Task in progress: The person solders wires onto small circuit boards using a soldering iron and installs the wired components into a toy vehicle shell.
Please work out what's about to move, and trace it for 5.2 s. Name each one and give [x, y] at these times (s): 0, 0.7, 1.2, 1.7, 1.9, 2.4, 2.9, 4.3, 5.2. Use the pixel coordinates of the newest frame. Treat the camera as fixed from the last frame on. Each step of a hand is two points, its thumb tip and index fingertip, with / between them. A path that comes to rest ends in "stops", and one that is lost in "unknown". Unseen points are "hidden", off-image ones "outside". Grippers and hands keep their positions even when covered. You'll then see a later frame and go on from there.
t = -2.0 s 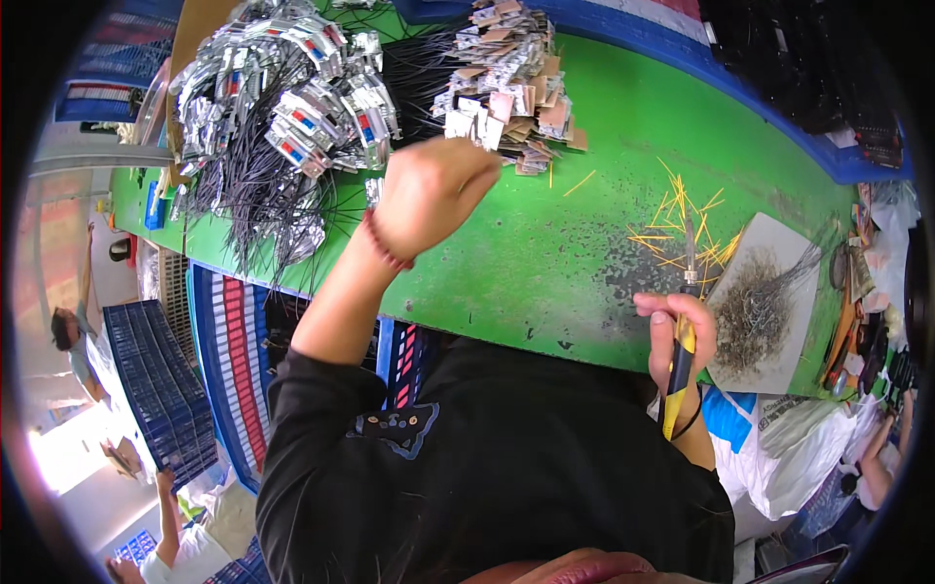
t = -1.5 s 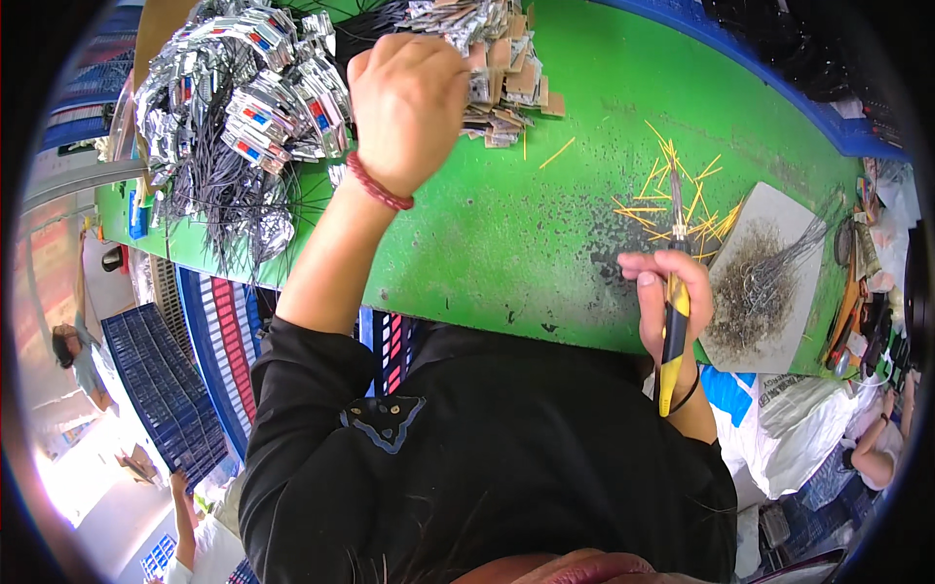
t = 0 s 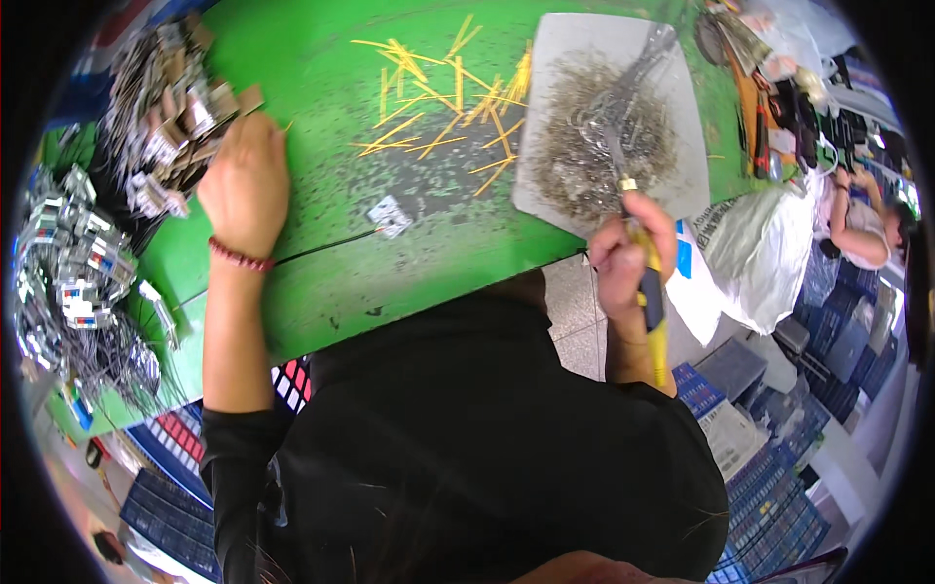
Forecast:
yellow and black soldering iron: [644, 263] [712, 239] [690, 238] [542, 242] [539, 241] [528, 244] [590, 250] [540, 251] [538, 247]
short yellow wire: [286, 126] [384, 229] [397, 239] [393, 234] [391, 232] [387, 227] stops
left hand: [275, 129]/[264, 133] [365, 234]/[369, 225] [384, 245]/[386, 235] [384, 228]/[378, 230] stops
right hand: [629, 255]/[623, 194] [698, 208]/[697, 195] [675, 229]/[670, 200] [504, 237]/[510, 209] [504, 241]/[512, 208] [487, 245]/[497, 213] [563, 250]/[573, 214] [507, 250]/[517, 218] [499, 245]/[508, 206]

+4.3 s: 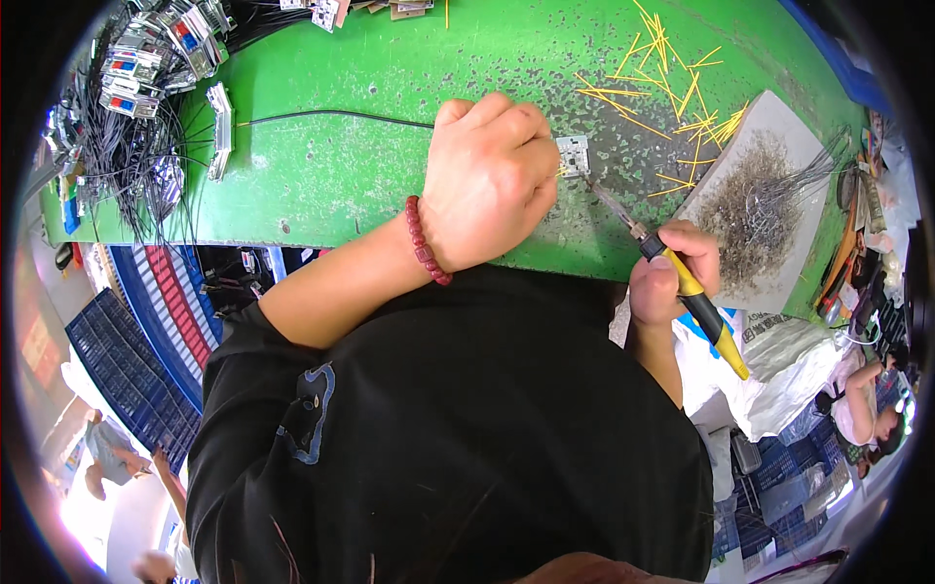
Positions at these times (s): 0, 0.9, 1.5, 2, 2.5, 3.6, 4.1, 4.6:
yellow and black soldering iron: [678, 277] [681, 273] [602, 226] [600, 218] [842, 308] [862, 222] [613, 170] [642, 203]
small circuit board with black wire: [571, 156] [573, 154] [570, 159] [540, 165] [550, 169] stops
chrome toy part with black wires: [219, 131] [219, 131] [219, 131] [217, 93] hidden hidden [255, 106] [245, 105]
short yellow wire: [564, 171] [562, 168] [522, 181] [486, 189] [498, 193] [498, 193] [498, 193] hidden
left hand: [540, 169]/[540, 174] [542, 162]/[539, 166] [458, 140]/[437, 132] [240, 106]/[228, 113] unknown
right hand: [657, 260]/[667, 235] [653, 252]/[669, 221] [576, 174]/[574, 150] [566, 166]/[578, 135] [851, 254]/[868, 175] unknown

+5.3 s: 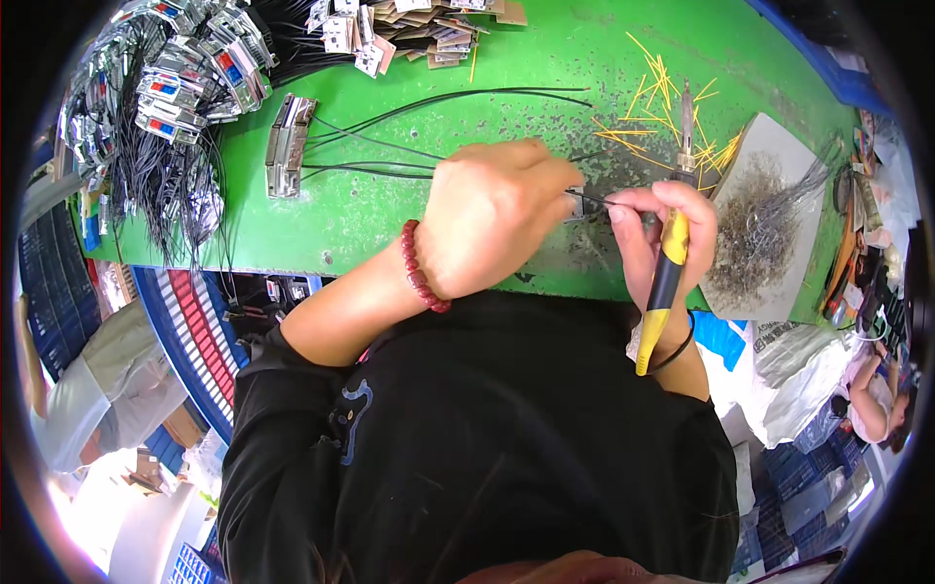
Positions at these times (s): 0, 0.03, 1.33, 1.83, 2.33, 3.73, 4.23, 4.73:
yellow and black soldering iron: [673, 241] [673, 242] [723, 277] [779, 358] [779, 340] [671, 282] stops
small circuit board with black wire: [574, 204] [574, 204] [583, 202] [547, 186] [544, 185] [567, 189] stops
left hand: [561, 197]/[566, 186] [568, 200]/[573, 189] [570, 214]/[574, 208] [534, 193]/[538, 189] [529, 191]/[531, 187] [550, 189]/[546, 185] stops
right hand: [614, 209]/[654, 181] [612, 209]/[649, 179] [708, 251]/[716, 206] [784, 339]/[786, 327] [780, 315]/[785, 309] [651, 265]/[656, 246] stops

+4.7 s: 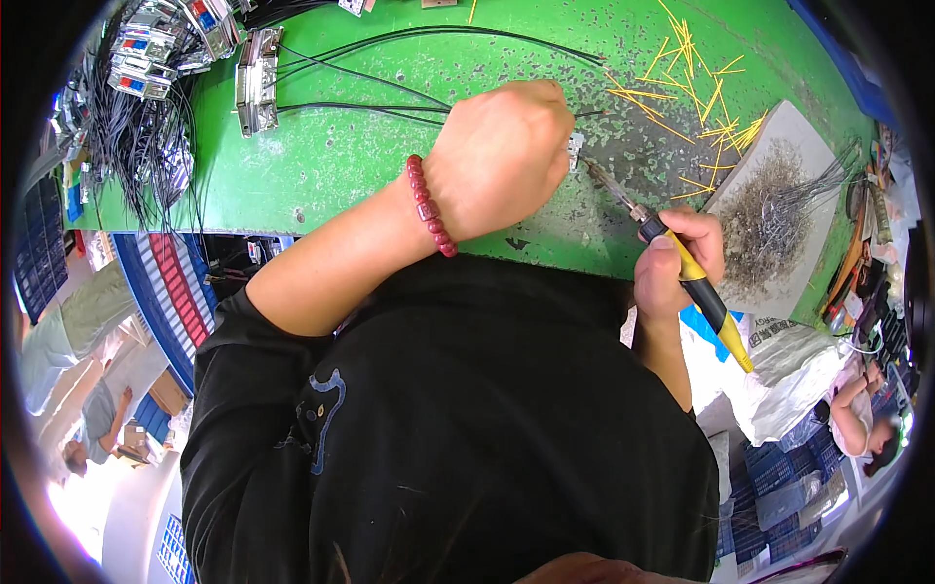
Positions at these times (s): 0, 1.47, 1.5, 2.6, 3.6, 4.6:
yellow and black soldering iron: [681, 263] [691, 175] [689, 176] [690, 210] [678, 198] [692, 256]
left hand: [552, 144]/[544, 144] [576, 140]/[584, 123] [575, 136]/[582, 120] [576, 167]/[576, 162] [572, 166]/[577, 160] [557, 141]/[556, 138]
right hand: [659, 240]/[665, 219] [618, 120]/[660, 78] [618, 122]/[661, 79] [622, 164]/[666, 132] [603, 167]/[647, 117] [661, 232]/[674, 210]

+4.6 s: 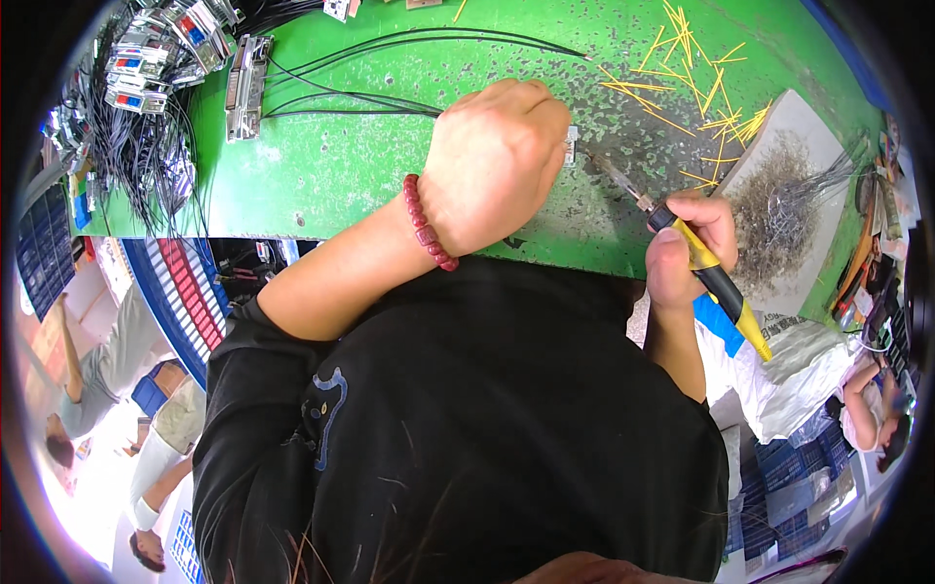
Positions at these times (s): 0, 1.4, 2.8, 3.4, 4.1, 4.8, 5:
yellow and black soldering iron: [692, 254] [685, 248] [684, 131] [682, 138] [686, 169] [670, 163] [656, 164]
small circuit board with black wire: [570, 145] hidden [551, 143] stops
right hand: [660, 229]/[674, 206] [653, 220]/[666, 200] [600, 83]/[639, 30] [597, 92]/[651, 41] [606, 119]/[667, 79] [586, 122]/[642, 77] [593, 125]/[625, 88]

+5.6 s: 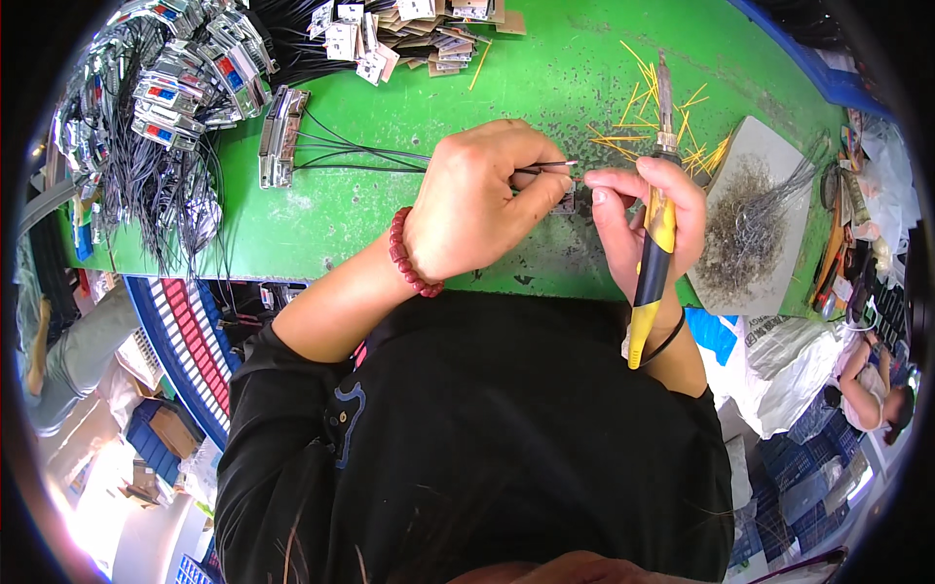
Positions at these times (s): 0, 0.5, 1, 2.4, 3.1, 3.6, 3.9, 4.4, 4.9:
yellow and black soldering iron: [659, 219] [658, 206] [585, 200] [778, 328] [779, 326] [666, 283] [662, 275] stops
small circuit board with black wire: [565, 201] [565, 201] hidden [563, 184] stops
left hand: [558, 182]/[555, 171] [556, 186]/[552, 175] [542, 207]/[537, 199] [522, 189]/[527, 188] [525, 190]/[528, 191] [542, 195]/[546, 195] stops
right hand: [598, 189]/[645, 157] [601, 188]/[628, 146] [568, 203]/[546, 184] [778, 299]/[779, 296] [787, 309]/[784, 305] [638, 263]/[645, 247] stops

